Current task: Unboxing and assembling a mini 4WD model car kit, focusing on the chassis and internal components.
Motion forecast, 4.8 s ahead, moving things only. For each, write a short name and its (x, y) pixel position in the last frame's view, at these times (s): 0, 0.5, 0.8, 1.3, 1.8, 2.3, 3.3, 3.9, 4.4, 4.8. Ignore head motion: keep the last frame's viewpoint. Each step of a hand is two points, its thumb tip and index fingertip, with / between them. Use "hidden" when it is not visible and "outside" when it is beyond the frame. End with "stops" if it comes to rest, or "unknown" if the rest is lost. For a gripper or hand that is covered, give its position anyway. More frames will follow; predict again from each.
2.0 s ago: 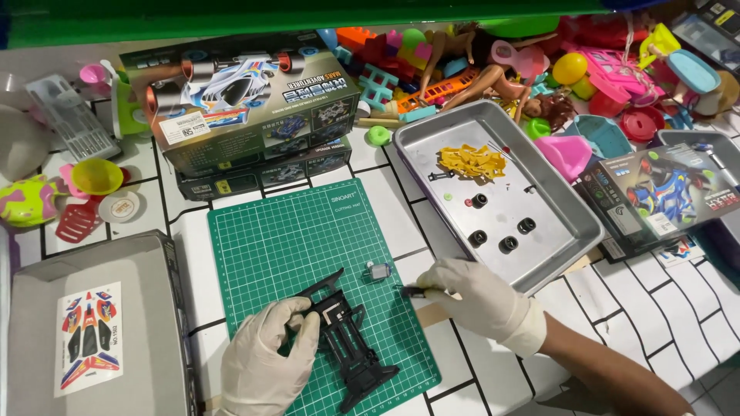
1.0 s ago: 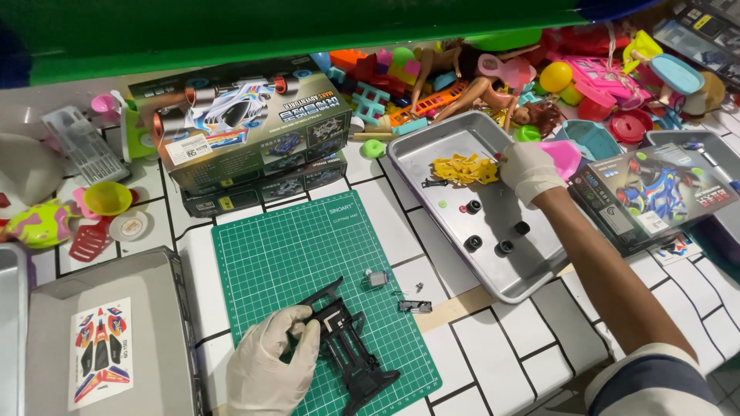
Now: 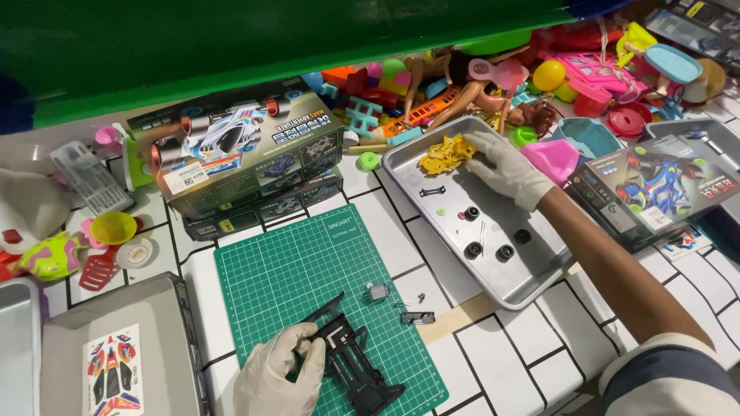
small silver and blue motor: (378, 291) (378, 291) (378, 291) (378, 291) (378, 291) (378, 291) (378, 291) (378, 291) (387, 282) (391, 280)
yellow car body shell: (447, 155) (443, 209) (439, 201) (486, 261) (478, 255) (494, 264) (510, 266) stops
left hand: (319, 341)/(319, 331) (320, 341)/(320, 331) (320, 341)/(320, 331) (320, 341)/(322, 330) (319, 341)/(321, 331) (320, 339)/(320, 329) (316, 336)/(316, 326) (309, 337)/(288, 306) (312, 342)/(287, 307) (372, 304)/(363, 298)
right hand: (469, 161)/(460, 135) (487, 229)/(466, 219) (455, 183)/(448, 177) (494, 240)/(468, 222) (495, 256)/(477, 232) (493, 249)/(465, 230) (433, 295)/(426, 299) (427, 303)/(416, 301) (393, 291)/(384, 279) (396, 283)/(380, 273)

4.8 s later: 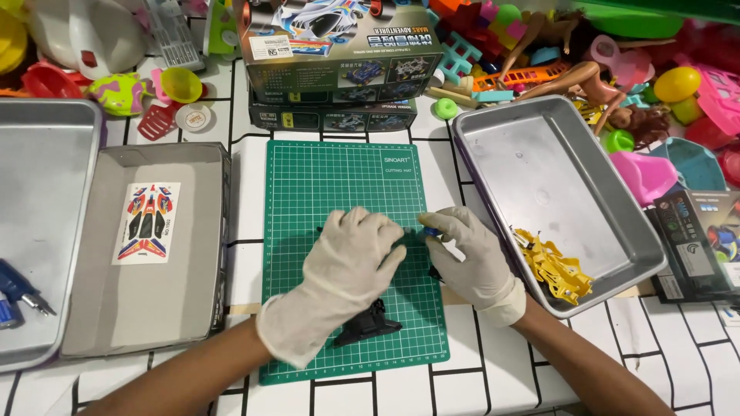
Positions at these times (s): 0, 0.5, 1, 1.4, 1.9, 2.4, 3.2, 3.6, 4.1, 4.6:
small silver and blue motor: (429, 232) (416, 232) (419, 241) (417, 245) (420, 262) (424, 261) (424, 263) (430, 259) (430, 266) (431, 273)
left hand: (403, 247)/(395, 239) (402, 236)/(400, 235) (399, 249)/(411, 251) (411, 272)/(404, 256) (419, 276)/(415, 271) (407, 294)/(406, 288) (409, 294)/(418, 269) (423, 282)/(426, 252) (421, 292)/(422, 255) (420, 294)/(422, 260)
right hand: (432, 238)/(422, 221) (424, 236)/(427, 218) (424, 239)/(431, 215) (424, 248)/(426, 227) (429, 261)/(427, 247) (435, 261)/(432, 246) (430, 275)/(429, 249) (430, 274)/(433, 250) (427, 284)/(438, 252) (430, 289)/(437, 262)

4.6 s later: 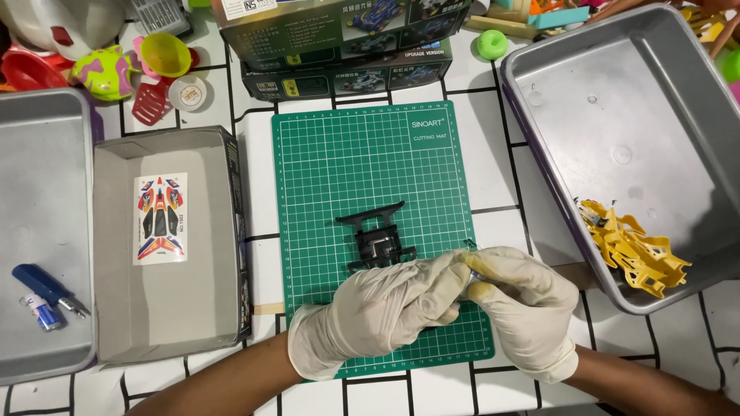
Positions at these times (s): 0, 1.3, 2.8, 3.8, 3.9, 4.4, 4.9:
small silver and blue motor: (473, 278) (462, 289) (375, 248) (370, 251) (368, 253) (369, 251) (374, 249)
left hand: (459, 306)/(462, 270) (443, 315)/(453, 280) (412, 300)/(358, 199) stops
right hand: (472, 296)/(481, 263) (457, 297)/(470, 273) (382, 249)/(380, 239) (380, 260)/(376, 256) (377, 259)/(375, 259) (373, 259)/(372, 256) (393, 271)/(380, 253)

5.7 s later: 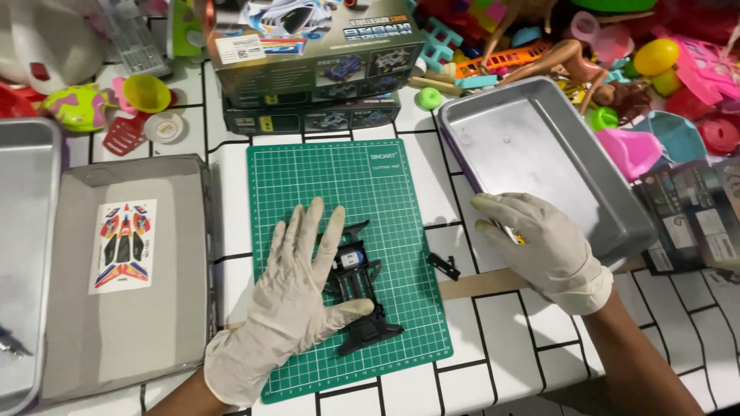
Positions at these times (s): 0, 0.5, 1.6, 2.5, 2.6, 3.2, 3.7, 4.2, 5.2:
black car chassis: (355, 288) (355, 288) (355, 288) (355, 288) (355, 288) (355, 288) (354, 280) (352, 272) (350, 273)
yellow car body shell: (516, 237) (548, 249) (539, 218) stops
left hand: (373, 308)/(340, 213) (374, 307)/(338, 214) (371, 304)/(339, 215) (370, 291)/(358, 272) (372, 292)/(362, 275) (361, 279)/(368, 272) (362, 291)/(351, 295) (350, 295)/(360, 286) (356, 293)/(363, 277)
right hand: (483, 225)/(475, 202) (559, 257)/(554, 227) (502, 252)/(495, 236) (386, 289)/(387, 277) (380, 294)/(379, 277) (391, 297)/(390, 282) (371, 343)/(372, 282) (370, 329)/(365, 288) (370, 329)/(366, 296)

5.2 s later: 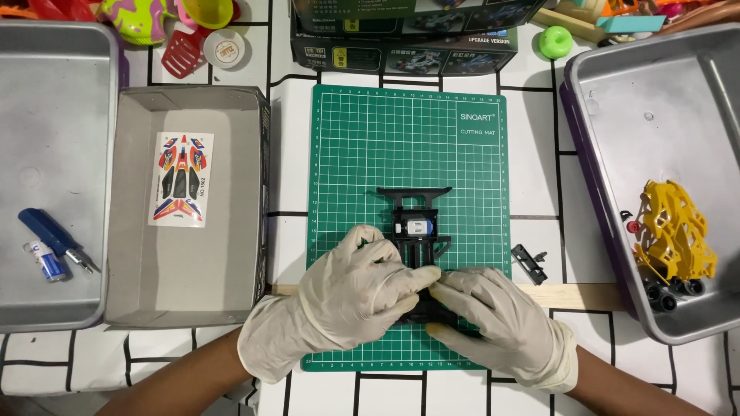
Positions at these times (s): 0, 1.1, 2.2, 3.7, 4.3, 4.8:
blue and white battery: (47, 261) (47, 261) (47, 261) outside (441, 313) (446, 284)
left hand: (421, 282)/(434, 268) (422, 284)/(428, 272) (427, 283)/(433, 277) (51, 255)/(51, 260) (442, 309)/(432, 309) (450, 280)/(444, 284)
right hand: (428, 321)/(432, 289) (450, 296)/(439, 282) (456, 293)/(442, 285) (467, 290)/(449, 287) (462, 298)/(463, 259) (459, 284)/(462, 252)

